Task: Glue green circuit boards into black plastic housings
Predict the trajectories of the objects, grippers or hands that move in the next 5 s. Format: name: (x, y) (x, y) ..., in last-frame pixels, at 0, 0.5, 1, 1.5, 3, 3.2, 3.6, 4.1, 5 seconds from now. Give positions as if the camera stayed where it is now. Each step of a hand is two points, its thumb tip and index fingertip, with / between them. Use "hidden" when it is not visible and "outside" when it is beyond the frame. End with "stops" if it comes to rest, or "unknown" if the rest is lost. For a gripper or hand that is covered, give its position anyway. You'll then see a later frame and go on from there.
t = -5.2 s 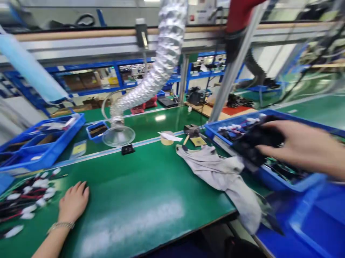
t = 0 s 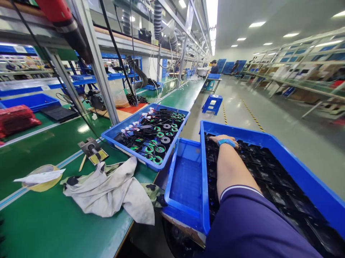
row of black plastic housings: (211, 140) (224, 125) (137, 158) hidden hidden hidden hidden hidden hidden
right hand: (209, 136)/(226, 139) (224, 125)/(231, 130) (141, 164)/(146, 146) outside unknown

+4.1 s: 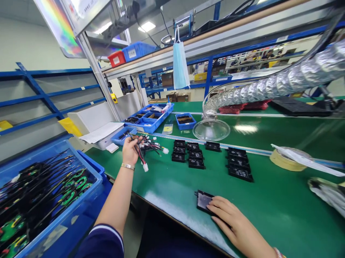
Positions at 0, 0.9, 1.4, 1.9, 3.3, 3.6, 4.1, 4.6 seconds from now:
green circuit board with wires: (132, 138) (145, 160) (145, 158) (155, 158) (181, 153) (186, 154) (196, 178) (206, 199)
strip of wired green circuit boards: (142, 142) (165, 159) (170, 156) (175, 156) (138, 153) stops
left hand: (138, 139)/(135, 139) (148, 157)/(151, 155) (149, 154)/(151, 152) (164, 156)/(161, 160) (186, 162)/(186, 160) (185, 163)/(187, 164) (187, 178)/(183, 179) (194, 198)/(194, 199)
right hand: (214, 218)/(206, 208) (176, 165)/(174, 157) (168, 158)/(170, 164) (169, 156)/(171, 161) (189, 165)/(187, 152) (206, 166)/(203, 168) (232, 192)/(232, 194) (241, 212)/(239, 215)

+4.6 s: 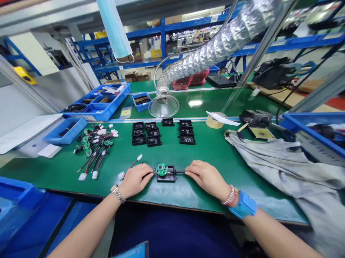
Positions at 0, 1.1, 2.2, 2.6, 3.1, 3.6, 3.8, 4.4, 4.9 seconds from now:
white glue tube: (222, 119) (230, 113) (188, 169) (190, 165) (185, 169) (184, 172) (181, 169) (185, 158) (225, 117)
right hand: (186, 170)/(186, 172) (241, 111)/(230, 119) (175, 163)/(182, 174) (177, 160)/(183, 166) (174, 162)/(182, 173) (174, 166)/(183, 178) (171, 164)/(179, 176) (173, 156)/(181, 165) (220, 118)/(219, 116)

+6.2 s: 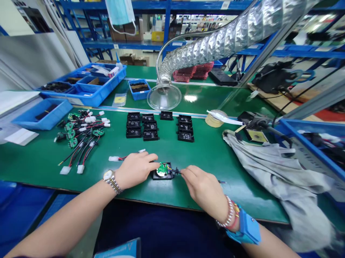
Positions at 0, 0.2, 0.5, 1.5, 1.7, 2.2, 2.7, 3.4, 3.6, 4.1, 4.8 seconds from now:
left hand: (151, 162)/(157, 166) (155, 169)/(159, 168) (158, 182)/(161, 171) (156, 181)/(159, 176) (157, 181)/(159, 176) (157, 181)/(159, 177) (157, 180)/(160, 177) (155, 180)/(160, 177) (150, 179)/(159, 170) (148, 164)/(149, 166) (146, 170)/(146, 173)
right hand: (187, 174)/(181, 176) (186, 175)/(180, 178) (183, 175)/(179, 178) (175, 170)/(174, 174) (174, 172)/(175, 177) (174, 170)/(174, 175) (174, 172)/(168, 169) (165, 179)/(161, 175) (164, 180)/(160, 175) (164, 178)/(160, 176) (159, 179)/(155, 170)

